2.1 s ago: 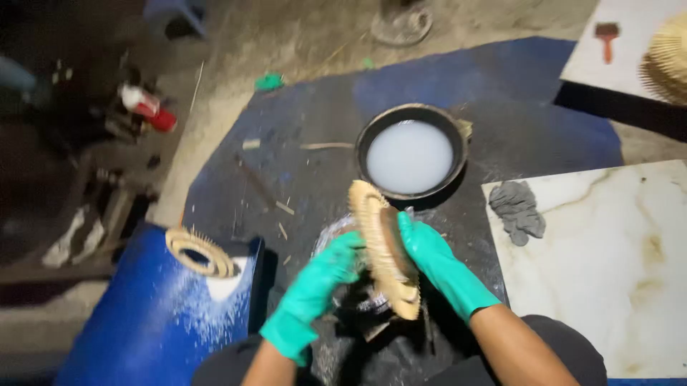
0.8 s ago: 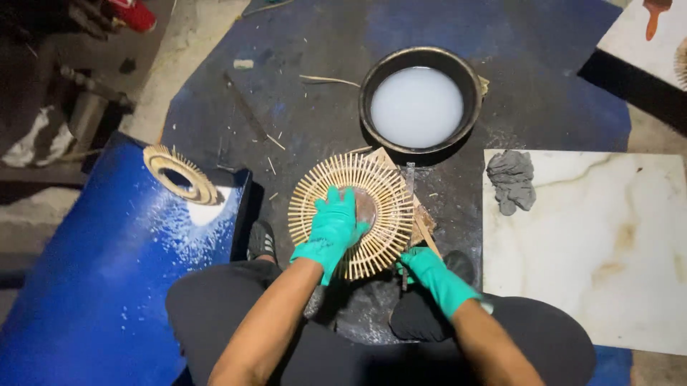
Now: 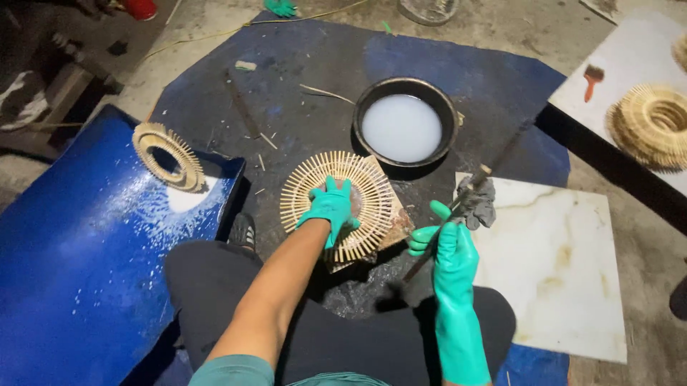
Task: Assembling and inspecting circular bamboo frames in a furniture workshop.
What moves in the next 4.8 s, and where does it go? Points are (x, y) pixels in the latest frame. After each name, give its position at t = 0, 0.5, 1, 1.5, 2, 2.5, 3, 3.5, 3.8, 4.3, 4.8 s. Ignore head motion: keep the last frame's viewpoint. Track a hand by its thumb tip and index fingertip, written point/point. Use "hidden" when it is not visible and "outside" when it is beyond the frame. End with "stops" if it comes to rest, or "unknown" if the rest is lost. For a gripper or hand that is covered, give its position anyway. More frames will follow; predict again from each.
long flat metal bar: (448, 220) (417, 250) (428, 249) (406, 280) (408, 283) (409, 284) (407, 283) (410, 286) (406, 278) stops
thin wooden stick: (468, 189) (475, 237) (482, 279) stops
left hand: (351, 234)/(350, 187) (359, 228)/(349, 180) (357, 226)/(351, 190) (362, 228)/(358, 182) (360, 232)/(366, 186) (364, 225)/(364, 191) (359, 232)/(360, 187) (364, 226)/(368, 189) (361, 225)/(369, 189) (368, 223)/(359, 178) (365, 225)/(369, 183)
right hand: (448, 228)/(436, 212) (423, 238)/(398, 243) (443, 248)/(420, 242) (409, 267)/(394, 275) (419, 264)/(402, 269) (410, 265)/(395, 273) stops

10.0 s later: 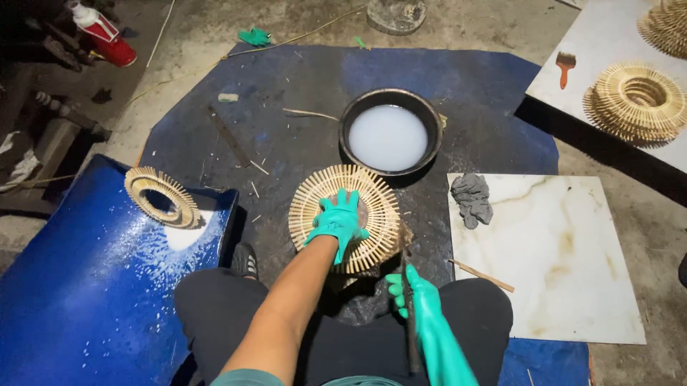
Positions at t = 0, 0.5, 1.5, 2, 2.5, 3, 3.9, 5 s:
long flat metal bar: (409, 298) (413, 302) (418, 299) (419, 296) (423, 297) (422, 304) (421, 291) (419, 297)
left hand: (369, 239)/(356, 197) (363, 233)/(361, 204) (367, 240)/(357, 198) (363, 243)/(361, 207) (364, 243)/(366, 211) (361, 247)/(356, 202) (362, 240)/(362, 207) (357, 246)/(358, 208)

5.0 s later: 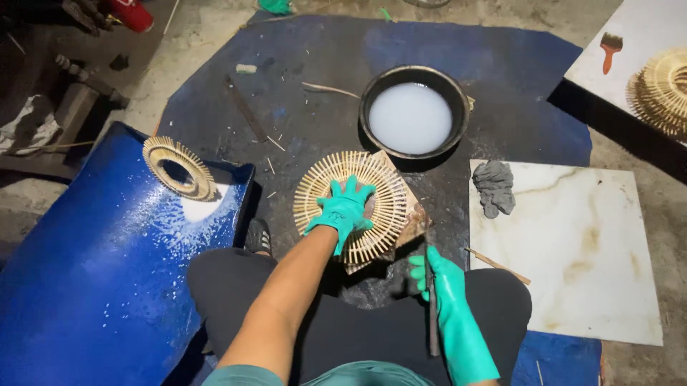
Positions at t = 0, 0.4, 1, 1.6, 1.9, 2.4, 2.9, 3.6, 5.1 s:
rusty round hub disc: (350, 203) (350, 204) (349, 203) (347, 202) (347, 199) (350, 200) (349, 202) (345, 198) (341, 191)
long flat metal bar: (430, 285) (429, 288) (427, 288) (428, 279) (423, 273) (422, 280) (418, 277) (417, 274) (405, 274)
left hand: (369, 230)/(372, 191) (367, 234)/(368, 183) (365, 231)/(361, 180) (356, 231)/(363, 179) (359, 229)/(357, 177) (361, 213)/(344, 181) (357, 214)/(340, 183) (353, 216)/(347, 183) (360, 212)/(331, 196)
right hand: (434, 250)/(415, 262) (431, 250)/(414, 261) (430, 249)/(411, 262) (424, 251)/(409, 266) (424, 249)/(408, 263) (423, 246)/(406, 259) (420, 247)/(401, 260) (416, 246)/(401, 262) (408, 244)/(390, 257)

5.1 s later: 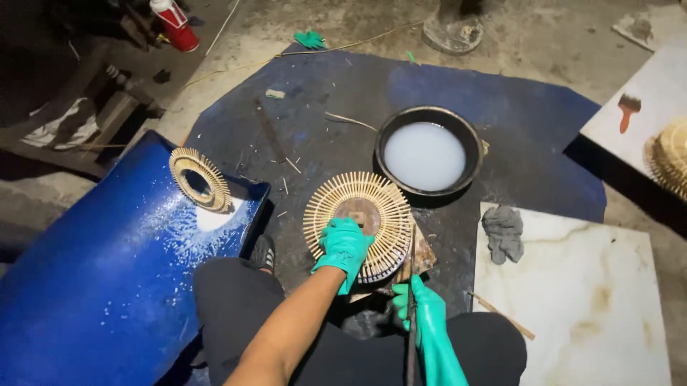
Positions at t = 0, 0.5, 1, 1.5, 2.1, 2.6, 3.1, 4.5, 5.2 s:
spoked circular bamboo frame: (359, 225) (356, 225) (361, 218) (367, 223) (369, 217) (371, 219) (382, 221) (441, 199) (488, 228)
rusty round hub disc: (356, 219) (355, 218) (362, 213) (366, 219) (368, 214) (370, 216) (381, 218) (353, 206) (353, 206)
long flat metal bar: (412, 309) (412, 303) (421, 302) (428, 313) (434, 297) (439, 297) (461, 297) (493, 295) (546, 318)
left hand: (373, 241)/(346, 223) (372, 240)/(344, 224) (369, 244)/(347, 214) (359, 238)/(355, 217) (365, 249)/(348, 222) (356, 248)/(346, 225) (348, 241)/(324, 223) (368, 226)/(374, 214) (405, 237)/(408, 224)
right hand: (418, 279)/(399, 290) (416, 277)/(396, 287) (425, 274)/(404, 285) (435, 274)/(413, 284) (442, 266)/(420, 276) (438, 264)/(418, 276) (467, 260)/(442, 266) (497, 264)/(489, 277) (530, 299)/(522, 293)

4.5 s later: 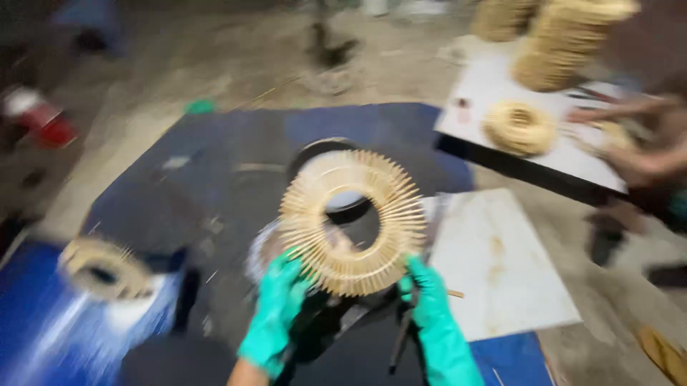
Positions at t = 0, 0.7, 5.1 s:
spoked circular bamboo frame: (352, 222) (392, 233) hidden
spoked circular bamboo frame: (105, 271) (105, 271) (27, 354)
long flat metal bar: (416, 289) (456, 291) hidden
left hand: (296, 265)/(299, 253) (328, 261)/(329, 250) (55, 380)/(53, 371)
right hand: (411, 262)/(409, 275) (441, 280)/(435, 278) unknown

